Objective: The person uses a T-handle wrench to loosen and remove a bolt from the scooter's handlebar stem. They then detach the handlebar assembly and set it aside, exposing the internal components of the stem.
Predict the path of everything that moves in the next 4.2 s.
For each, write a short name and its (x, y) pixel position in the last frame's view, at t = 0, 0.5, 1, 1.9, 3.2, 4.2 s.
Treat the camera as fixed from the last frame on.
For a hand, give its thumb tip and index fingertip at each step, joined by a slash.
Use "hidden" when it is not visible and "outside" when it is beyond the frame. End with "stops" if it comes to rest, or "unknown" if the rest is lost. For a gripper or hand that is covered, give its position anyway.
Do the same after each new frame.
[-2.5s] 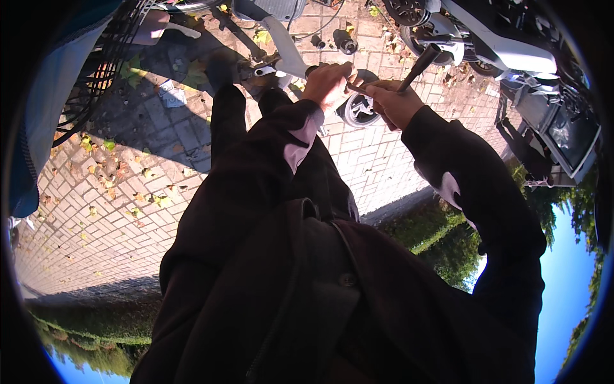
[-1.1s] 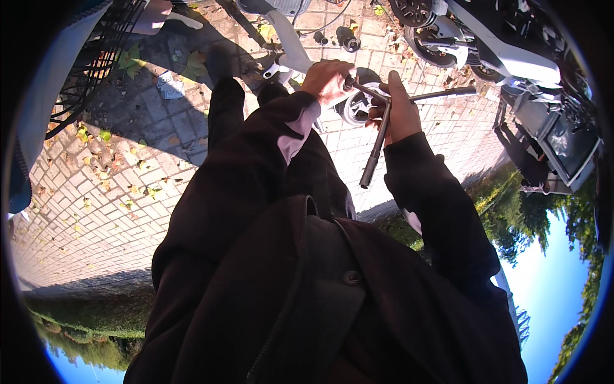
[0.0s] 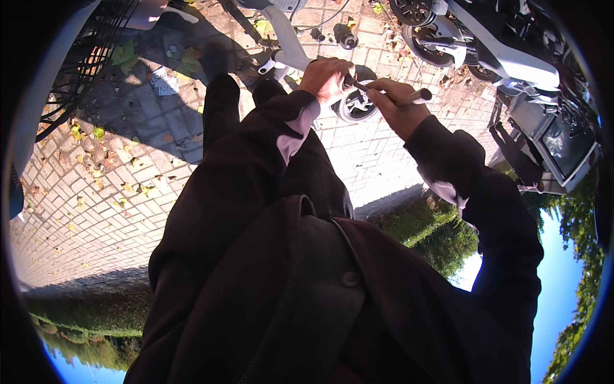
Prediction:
Y-shaped metal socket wrench: (391, 99) (395, 99) (392, 93) (397, 102) (429, 127) (404, 149)
left hand: (348, 82)/(349, 75) (354, 80)/(350, 74) (351, 84)/(349, 76) (355, 81)/(350, 73) (354, 79)/(347, 75) (323, 74)/(328, 66)
right hand: (369, 91)/(371, 88) (398, 70)/(420, 67) (394, 104)/(395, 90) (393, 99)/(391, 97) (412, 107)/(392, 106) (402, 139)/(390, 132)

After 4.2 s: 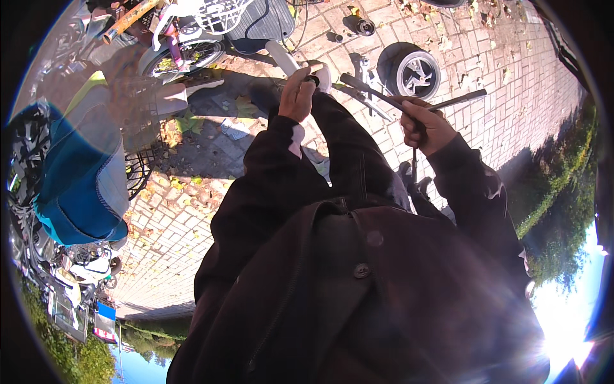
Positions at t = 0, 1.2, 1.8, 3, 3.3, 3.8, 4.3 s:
Y-shaped metal socket wrench: (416, 112) (392, 137) (358, 118) (404, 150) (409, 137) (413, 116) (379, 85)
left hand: (311, 82)/(316, 71) (335, 107)/(335, 95) (337, 89)/(328, 84) (283, 109)/(284, 100) (326, 101)/(330, 97) (343, 102)/(344, 96) (307, 90)/(299, 78)
right hand: (405, 103)/(393, 101) (371, 139)/(383, 134) (339, 121)/(353, 97) (407, 138)/(393, 137) (417, 132)/(404, 133) (418, 110)/(405, 114) (365, 86)/(358, 81)

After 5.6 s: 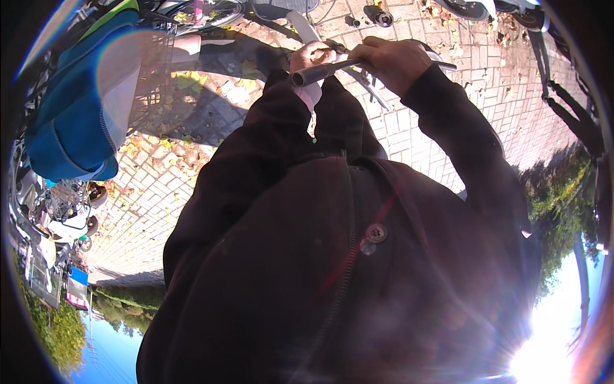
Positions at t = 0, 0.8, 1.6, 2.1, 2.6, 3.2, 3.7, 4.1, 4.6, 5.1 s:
Y-shaped metal socket wrench: (374, 60) (406, 48) (421, 61) (389, 65) (380, 67) (375, 58) (382, 49) (380, 60) (379, 61) (377, 54)
left hand: (333, 51)/(330, 46) (336, 56)/(334, 48) (335, 58)/(335, 43) (336, 58)/(332, 48) (339, 57)/(335, 49) (341, 56)/(339, 47) (340, 58)/(336, 49) (340, 58)/(336, 47) (351, 63)/(360, 46) (355, 56)/(352, 51)
right hand: (361, 62)/(358, 56) (398, 45)/(390, 34) (406, 60)/(401, 53) (381, 70)/(368, 57) (371, 69)/(360, 59) (368, 57)/(356, 53) (367, 53)/(361, 47) (362, 48)/(356, 56) (377, 42)/(349, 54) (426, 53)/(423, 24)

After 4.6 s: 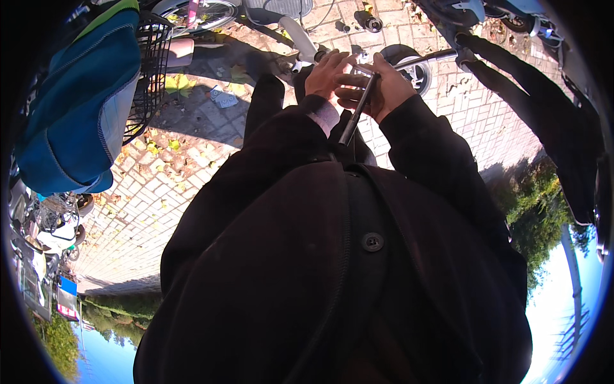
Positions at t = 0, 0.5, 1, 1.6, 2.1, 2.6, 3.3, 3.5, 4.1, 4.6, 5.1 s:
Y-shaped metal socket wrench: (376, 73) (376, 67) (368, 64) (368, 63) (380, 75) (371, 74) (376, 64) (378, 69) (371, 71) (370, 59) (362, 69)
left hand: (348, 74)/(358, 58) (352, 67)/(350, 62) (349, 67)/(348, 61) (355, 66)/(347, 65) (357, 69)/(356, 64) (359, 69)/(356, 63) (360, 64)/(357, 66) (362, 67)/(362, 64) (369, 66)/(365, 64) (364, 65)/(363, 64) (357, 58)/(355, 62)
right hand: (377, 56)/(349, 67) (423, 68)/(422, 41) (378, 151)/(365, 87) (348, 74)/(292, 53) (428, 80)/(414, 44) (342, 117)/(304, 62) (419, 49)/(387, 18) (416, 100)/(400, 56) (394, 141)/(376, 121) (365, 45)/(352, 12) (398, 133)/(381, 76)

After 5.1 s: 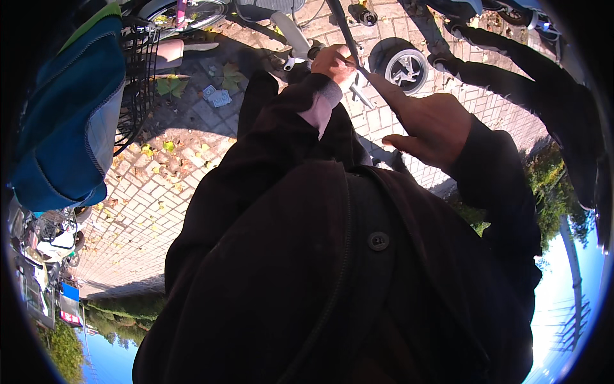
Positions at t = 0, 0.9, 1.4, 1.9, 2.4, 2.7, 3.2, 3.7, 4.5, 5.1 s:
Y-shaped metal socket wrench: (359, 66) (365, 55) (373, 71) (419, 88) (396, 105) (399, 104) (397, 102) (397, 101) (389, 84) (380, 75)
left hand: (352, 54)/(350, 58) (337, 66)/(332, 57) (341, 57)/(332, 52) (339, 61)/(329, 52) (331, 59)/(326, 53) (324, 57)/(322, 53) (319, 53)/(323, 50) (313, 51)/(318, 49) (313, 60)/(327, 47) (322, 53)/(330, 49)
right hand: (397, 134)/(379, 75) (371, 101)/(340, 71) (377, 39)/(348, 60) (406, 76)/(396, 86) (384, 100)/(377, 104) (391, 95)/(380, 106) (396, 89)/(379, 99) (395, 89)/(378, 97) (380, 86)/(375, 72) (375, 84)/(363, 70)

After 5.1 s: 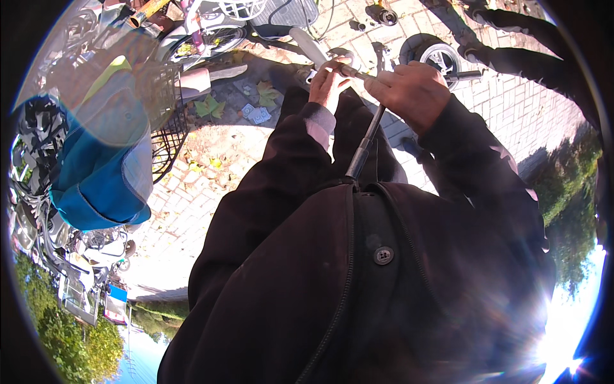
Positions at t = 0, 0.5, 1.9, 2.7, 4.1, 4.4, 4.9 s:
Y-shaped metal socket wrench: (391, 84) (389, 70) (379, 74) (387, 73) (326, 62) (382, 77) (333, 76)
left hand: (338, 66)/(346, 60) (339, 69)/(346, 60) (378, 72)/(372, 69) (382, 76)/(372, 64) (355, 69)/(349, 59) (353, 67)/(346, 58) (356, 62)/(347, 54)
right hand: (388, 94)/(373, 81) (377, 74)/(376, 71) (385, 61)/(383, 64) (443, 95)/(458, 92) (297, 121)/(281, 76) (426, 56)/(408, 11) (337, 140)/(309, 91)

